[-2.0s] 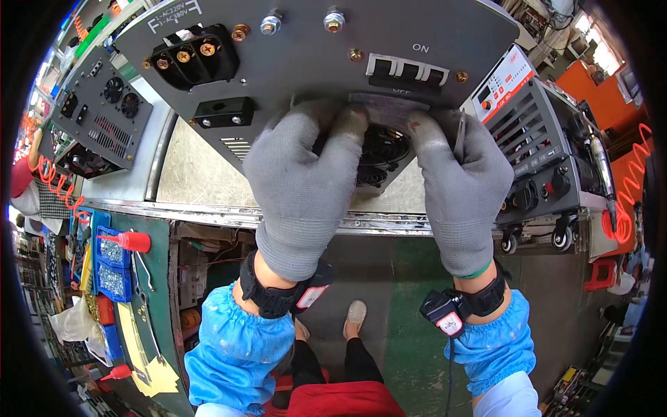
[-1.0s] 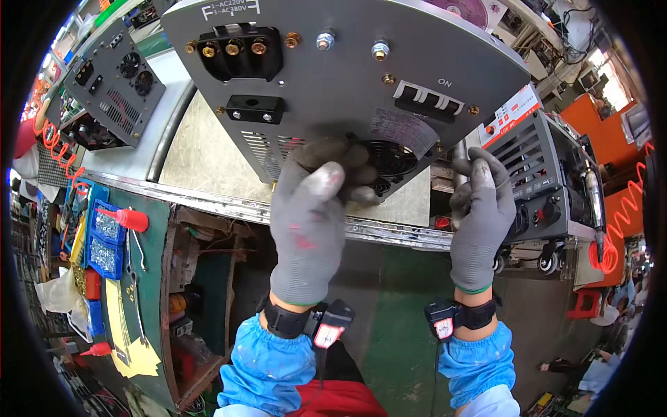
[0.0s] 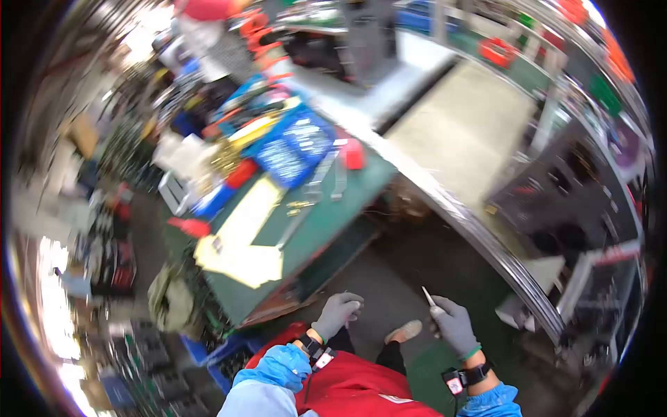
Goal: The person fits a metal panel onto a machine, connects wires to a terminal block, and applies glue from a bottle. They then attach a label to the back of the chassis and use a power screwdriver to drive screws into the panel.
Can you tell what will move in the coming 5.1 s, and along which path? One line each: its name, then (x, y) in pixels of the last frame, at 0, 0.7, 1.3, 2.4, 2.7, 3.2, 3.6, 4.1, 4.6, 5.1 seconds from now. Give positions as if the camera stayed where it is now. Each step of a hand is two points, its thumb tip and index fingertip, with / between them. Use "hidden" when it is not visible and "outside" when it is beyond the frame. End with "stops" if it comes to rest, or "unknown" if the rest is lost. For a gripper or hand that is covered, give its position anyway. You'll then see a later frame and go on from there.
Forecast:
metal tweezers: (428, 298) (265, 267) (413, 326) (354, 299) (283, 281) (205, 227) (314, 273) (568, 305) hidden hidden
left hand: (356, 303)/(362, 301) (223, 252)/(204, 245) (269, 248)/(259, 236) (324, 293)/(327, 281) (265, 281)/(269, 272) (242, 322)/(245, 319) (276, 294)/(278, 289) (390, 260)/(395, 251) (603, 290)/(612, 278) unknown
right hand: (434, 310)/(428, 301) (268, 275)/(272, 272) (416, 339)/(413, 330) (360, 312)/(358, 307) (287, 287)/(289, 288) (208, 232)/(214, 234) (322, 277)/(325, 279) (555, 338)/(553, 326) unknown

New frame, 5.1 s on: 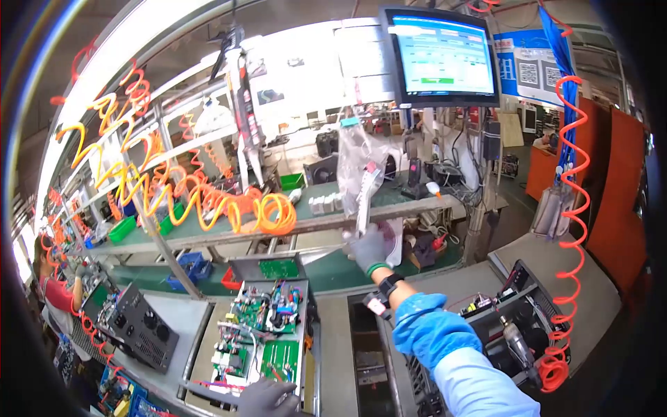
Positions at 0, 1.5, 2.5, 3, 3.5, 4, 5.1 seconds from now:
metal tweezers: hidden hidden (387, 252) (386, 250) (431, 243) (487, 244) hidden
long white label strip: (364, 214) (384, 237) (376, 259) (378, 260) (366, 264) (360, 309) (360, 309)
small white barcode sticker: hidden hidden hidden (379, 242) (427, 234) (487, 237) hidden
left hand: (292, 397)/(292, 387) (399, 269)/(385, 254) (378, 250)/(382, 246) (379, 251)/(384, 245) (370, 267)/(373, 265) (344, 308)/(342, 302) (490, 327)/(487, 312)
right hand: (349, 236)/(364, 234) (389, 254)/(395, 250) (395, 258)/(388, 259) (393, 259)/(387, 258) (434, 252)/(431, 250) (486, 248)/(485, 247) (471, 316)/(465, 305)

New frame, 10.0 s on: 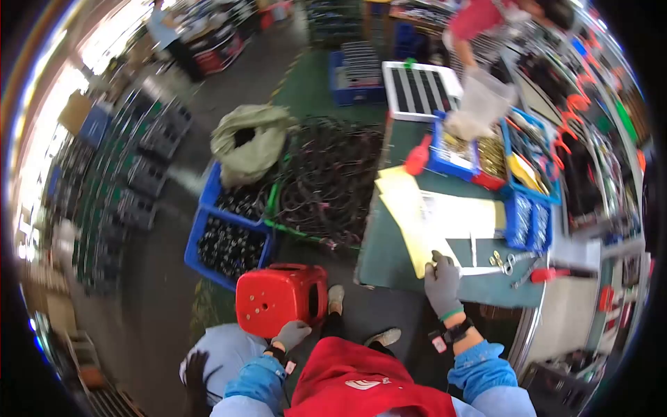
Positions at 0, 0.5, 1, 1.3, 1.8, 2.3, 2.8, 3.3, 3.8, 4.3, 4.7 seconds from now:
black power cable with ring terminals: hidden hidden (302, 182) (303, 180) (304, 233) outside outside outside hidden hidden outside
left hand: (310, 328)/(308, 326) (308, 207)/(301, 203) (304, 182)/(308, 175) (315, 176)/(312, 175) (294, 264)/(293, 259) outside outside outside unknown
right hand: (430, 265)/(435, 253) (381, 243)/(385, 233) (377, 240)/(384, 232) (378, 241)/(383, 232) (381, 244)/(387, 232) outside unknown

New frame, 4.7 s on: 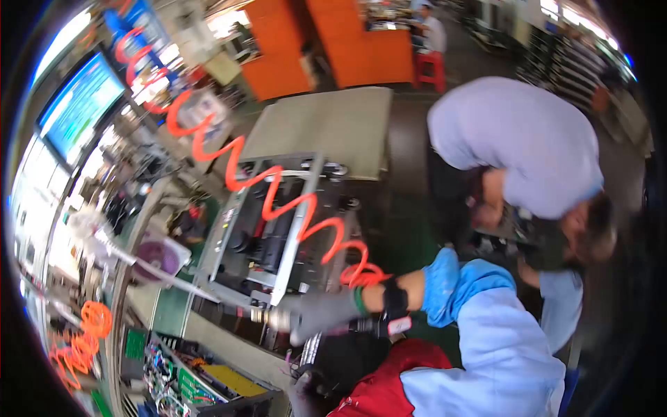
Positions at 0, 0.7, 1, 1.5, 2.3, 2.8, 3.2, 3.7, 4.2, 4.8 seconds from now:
black power cable with ring terminals: (293, 369) outside outside outside outside outside outside outside outside outside
pneumatic screwdriver with orange coiled hose: (307, 321) outside outside outside outside outside outside outside outside outside
left hand: (305, 373)/(314, 372) outside outside outside outside outside outside outside outside outside
right hand: (296, 340)/(286, 318) outside outside outside outside outside unknown

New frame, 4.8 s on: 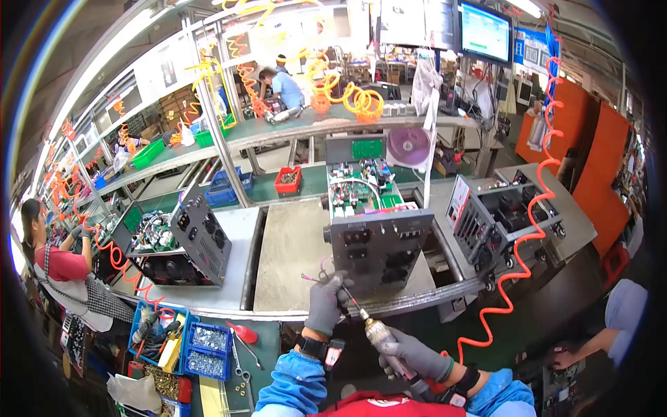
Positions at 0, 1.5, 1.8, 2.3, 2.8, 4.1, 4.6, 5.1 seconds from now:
black power cable with ring terminals: (322, 283) (349, 294) (349, 292) (322, 280) (329, 291) (313, 289) (320, 289) (328, 289)
pneumatic screwdriver with orange coiled hose: (394, 358) (384, 324) (384, 323) (389, 348) (389, 331) (379, 330) (396, 363) (403, 360)
small brass screw: hidden hidden hidden hidden hidden (347, 242) (339, 283) (350, 279)
left hand: (338, 276)/(347, 275) (364, 295)/(373, 295) (364, 294)/(374, 294) (330, 273)/(342, 272) (342, 285)/(349, 291) (311, 283)/(333, 284) (313, 281)/(334, 296) (321, 283)/(343, 298)
right hand: (382, 348)/(375, 337) (388, 295)/(370, 308) (387, 296)/(370, 309) (379, 335)/(371, 326) (378, 321)/(378, 301) (371, 318)/(364, 311) (385, 360)/(377, 338) (393, 355)/(385, 335)

